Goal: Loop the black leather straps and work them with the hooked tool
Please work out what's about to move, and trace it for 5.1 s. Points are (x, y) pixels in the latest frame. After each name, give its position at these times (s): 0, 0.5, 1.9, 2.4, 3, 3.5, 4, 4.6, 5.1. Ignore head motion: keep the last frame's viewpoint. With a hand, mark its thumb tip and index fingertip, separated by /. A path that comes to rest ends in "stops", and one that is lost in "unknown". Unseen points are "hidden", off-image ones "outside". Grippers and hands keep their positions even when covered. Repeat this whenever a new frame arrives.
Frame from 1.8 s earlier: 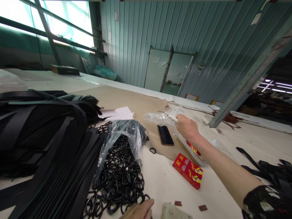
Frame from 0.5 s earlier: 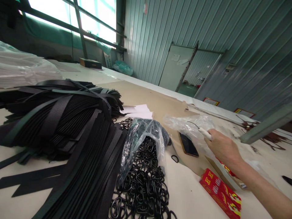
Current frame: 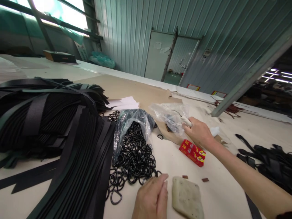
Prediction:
white-handled hooked tool: (187, 122) hidden outside hidden hidden (147, 190) hidden hidden hidden
left hand: (162, 186)/(168, 177) (166, 191)/(172, 181) unknown

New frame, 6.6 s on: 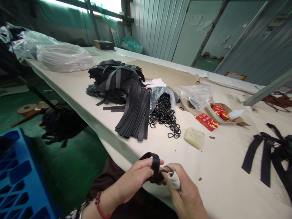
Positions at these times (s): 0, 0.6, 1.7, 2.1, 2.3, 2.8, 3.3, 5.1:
white-handled hooked tool: (174, 180) (173, 170) (231, 142) (218, 136) (212, 135) (235, 153) (230, 153) hidden
black leather strap: (155, 162) (156, 161) (168, 134) (165, 131) (162, 130) (163, 132) (170, 141) (177, 146)
left hand: (156, 174)/(167, 164) (167, 171)/(168, 167) (173, 142)/(174, 137) (169, 141)/(168, 137) (167, 140)/(168, 136) (168, 144)/(171, 139) (176, 151)/(178, 157) (181, 160)/(187, 160)
right hand: (167, 175)/(162, 174) (163, 167)/(162, 173) (222, 132)/(215, 141) (205, 129)/(204, 134) (201, 130)/(201, 135) (226, 140)/(220, 145) (213, 148)/(210, 156) unknown

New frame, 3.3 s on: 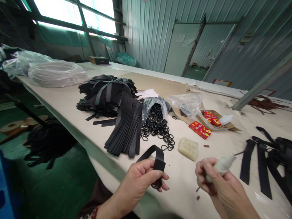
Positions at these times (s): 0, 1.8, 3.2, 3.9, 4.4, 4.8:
white-handled hooked tool: (221, 167) hidden hidden (227, 194) (192, 167) (228, 159)
black leather strap: (158, 158) (166, 163) (164, 169) (168, 172) (166, 191) (157, 192)
left hand: (165, 170)/(168, 176) (171, 180)/(177, 179) (160, 188)/(175, 177) (165, 192)/(179, 193) (169, 198)/(172, 218) (161, 187)/(165, 205)

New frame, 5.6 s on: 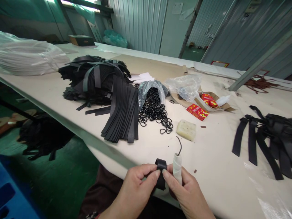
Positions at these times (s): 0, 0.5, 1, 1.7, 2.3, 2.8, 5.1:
white-handled hooked tool: (177, 172) (172, 167) (169, 187) (175, 172) (173, 166) (175, 168) (223, 175)
black leather strap: (161, 171) (160, 169) (159, 179) (159, 173) (155, 172) (157, 172) (200, 171)
black D-ring: hidden hidden (161, 192) (161, 169) (158, 160) (160, 162) (202, 161)
left hand: (162, 171)/(170, 172) (163, 169)/(170, 172) (160, 169)/(166, 180) (158, 172)/(164, 166) (156, 161)/(160, 155) (159, 167)/(162, 164) (207, 167)/(205, 167)
right hand: (163, 168)/(164, 175) (162, 166)/(163, 174) (168, 182)/(160, 171) (161, 169)/(162, 176) (161, 161)/(161, 171) (162, 164)/(164, 174) (217, 168)/(204, 176)

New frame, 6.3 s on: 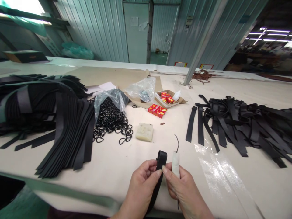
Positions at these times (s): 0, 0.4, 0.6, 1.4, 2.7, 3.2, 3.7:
white-handled hooked tool: (176, 167) (177, 169) (178, 171) (176, 171) (184, 168) (213, 107) (168, 130)
black leather strap: (159, 173) (159, 177) (160, 179) (157, 176) (169, 170) (193, 134) (193, 117)
black D-ring: (161, 160) (158, 158) (159, 159) (157, 163) (167, 160) (202, 107) hidden
left hand: (164, 169)/(163, 164) (160, 167)/(164, 160) (161, 168)/(164, 161) (163, 174)/(165, 170) (170, 165)/(172, 169) unknown
right hand: (163, 164)/(165, 172) (166, 163)/(161, 170) (167, 164)/(162, 170) (163, 169)/(162, 175) (171, 164)/(172, 174) (199, 108)/(209, 116) (167, 128)/(169, 132)

